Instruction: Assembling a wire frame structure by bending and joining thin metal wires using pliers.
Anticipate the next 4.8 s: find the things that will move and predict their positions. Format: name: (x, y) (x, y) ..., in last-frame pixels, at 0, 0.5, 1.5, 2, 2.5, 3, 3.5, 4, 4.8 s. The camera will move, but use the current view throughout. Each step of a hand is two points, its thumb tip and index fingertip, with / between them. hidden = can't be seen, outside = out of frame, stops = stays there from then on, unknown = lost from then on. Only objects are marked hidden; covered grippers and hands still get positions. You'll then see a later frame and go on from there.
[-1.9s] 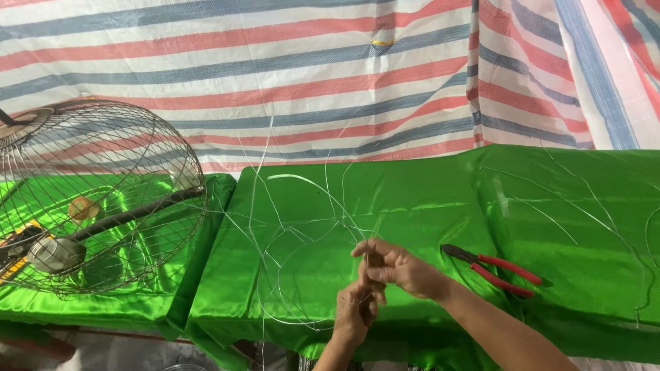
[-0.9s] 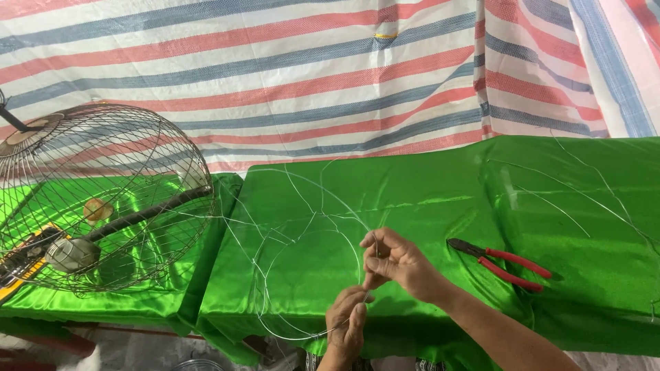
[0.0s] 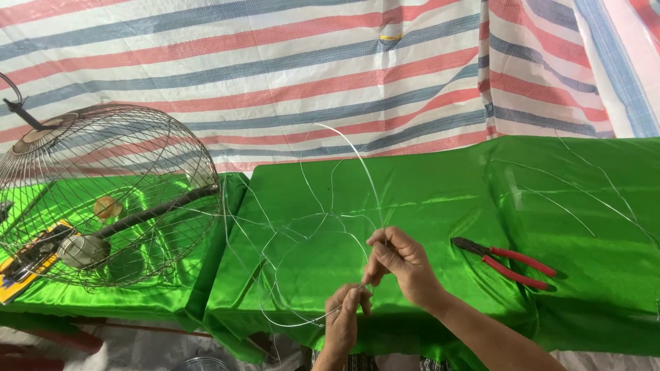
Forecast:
thin wire ring frame with spokes: (318, 263) (322, 265) (332, 265) (333, 262) stops
left hand: (355, 291)/(371, 297) (355, 294)/(370, 302) (362, 300)/(361, 317) (365, 307)/(369, 321) (367, 302)/(367, 319) (375, 309)/(375, 322) (374, 308)/(376, 322) (373, 306)/(376, 321) (369, 302)/(374, 318)
right hand: (376, 249)/(369, 251) (402, 265)/(389, 265) (423, 263)/(410, 263) (405, 243)/(394, 234) (447, 227)/(445, 203) (423, 272)/(412, 250) (413, 261)/(404, 249) (432, 291)/(421, 284) (393, 254)/(385, 261)

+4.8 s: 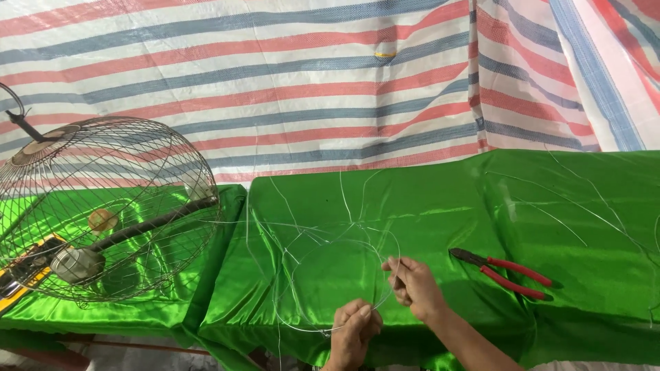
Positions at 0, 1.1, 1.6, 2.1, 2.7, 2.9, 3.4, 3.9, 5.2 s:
left hand: (370, 311)/(375, 326) (369, 302)/(378, 325) (368, 299)/(376, 326) (365, 301)/(377, 332) (367, 299)/(379, 326) (380, 312)/(385, 321) (379, 308)/(393, 307) (374, 310)/(380, 334) (381, 317)/(395, 338)
right hand: (392, 263)/(384, 270) (375, 277)/(375, 287) (378, 287)/(377, 296) (368, 292)/(367, 300) (372, 293)/(362, 302) (376, 290)/(360, 286) (378, 289)/(365, 277) (380, 297)/(366, 282) (405, 314)/(395, 302)

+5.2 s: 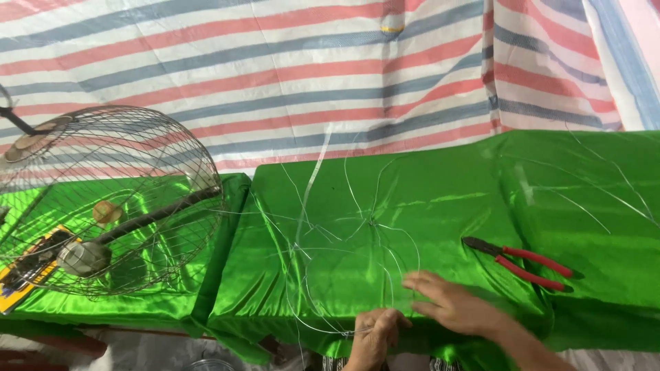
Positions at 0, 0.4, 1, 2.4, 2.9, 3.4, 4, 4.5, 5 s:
left hand: (392, 310)/(406, 331) (402, 313)/(409, 341) (403, 313)/(412, 342) (406, 306)/(418, 303) (401, 299)/(418, 305) (406, 302)/(402, 324) (409, 302)/(417, 308) (410, 303)/(420, 303) (414, 307)/(417, 297)
right hand: (417, 306)/(406, 293) (379, 263)/(378, 249) (343, 247)/(348, 260) (332, 239)/(326, 244) (345, 238)/(336, 241) (367, 255)/(358, 263) (388, 255)/(365, 246) (407, 244)/(408, 236) (426, 236)/(415, 225)

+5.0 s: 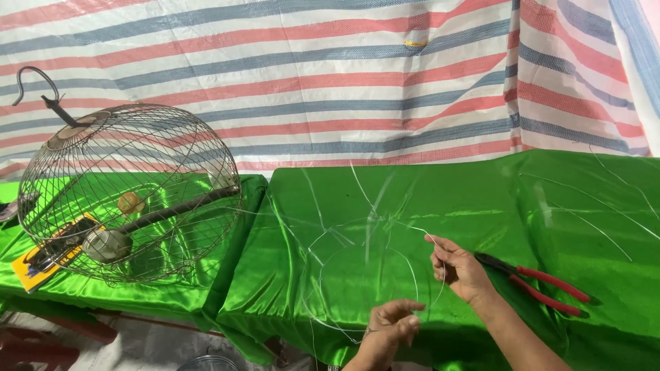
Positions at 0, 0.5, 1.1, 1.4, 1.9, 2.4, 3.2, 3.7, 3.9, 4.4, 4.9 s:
thin wire ring frame with spokes: (369, 268) (375, 276) (381, 272) (388, 272) (388, 274) (388, 272) (387, 272) (388, 272) (389, 275) (386, 273) (385, 269)
red-handled pliers: (524, 278) (524, 278) (524, 278) (524, 278) (524, 278) (524, 278) (524, 278) (524, 278) (522, 279) (540, 267) (496, 348)
left hand: (419, 320)/(423, 310) (424, 324)/(432, 320) (402, 302)/(428, 317) (403, 300)/(431, 309) (410, 305)/(448, 297) (444, 301)/(446, 280) (439, 306)/(440, 282) (428, 301)/(441, 290) (418, 298)/(435, 303) (413, 295)/(430, 294) (423, 295)/(438, 303)
right hand: (436, 250)/(425, 238) (447, 247)/(436, 242) (449, 254)/(447, 244) (450, 330)/(449, 305) (432, 336)/(436, 307) (429, 314)/(432, 291) (438, 316)/(438, 284) (434, 319)/(433, 294) (495, 297)/(506, 276) (537, 265)/(546, 280) (514, 358)/(479, 351)

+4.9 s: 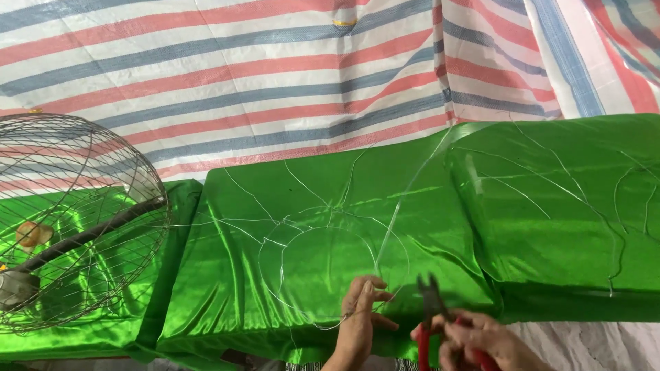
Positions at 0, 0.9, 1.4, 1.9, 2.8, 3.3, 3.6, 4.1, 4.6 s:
thin wire ring frame with spokes: (330, 263) (331, 266) (333, 268) (332, 268) (328, 268) (331, 268) (329, 272) (324, 276) (329, 273)
red-handled pliers: (440, 322) (395, 347) (391, 344) (391, 341) (391, 346) (397, 351) (405, 354) (427, 367) (421, 361)
left hand: (368, 284)/(384, 289) (370, 291)/(375, 289) (363, 284)/(383, 284) (360, 284)/(375, 288) (366, 291)/(377, 295) (371, 289)/(379, 297) (371, 283)/(381, 290) (366, 290)/(371, 296) (367, 289)/(371, 295)
right hand: (455, 330)/(425, 328) (417, 353)/(410, 359) (411, 353)/(395, 344) (412, 343)/(402, 335) (406, 344)/(408, 358) (408, 341)/(411, 361) (412, 335)/(411, 355) outside/(419, 367) (403, 362)/(405, 364)

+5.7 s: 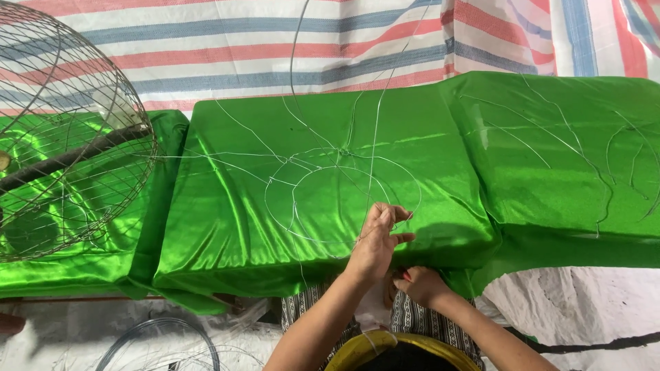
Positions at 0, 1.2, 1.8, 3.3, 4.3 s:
thin wire ring frame with spokes: (341, 198) (348, 187) (350, 180) (366, 179) (362, 179)
red-handled pliers: (408, 278) (433, 288) (433, 287) (457, 294) (421, 265)
left hand: (388, 214)/(393, 221) (396, 193)/(410, 212) (393, 186)/(406, 207) (390, 191)/(414, 197) (385, 195)/(401, 200)
right hand: (393, 281)/(405, 288) (415, 281)/(429, 287) (416, 281)/(431, 287) (470, 306)/(447, 289) (437, 265)/(424, 252)

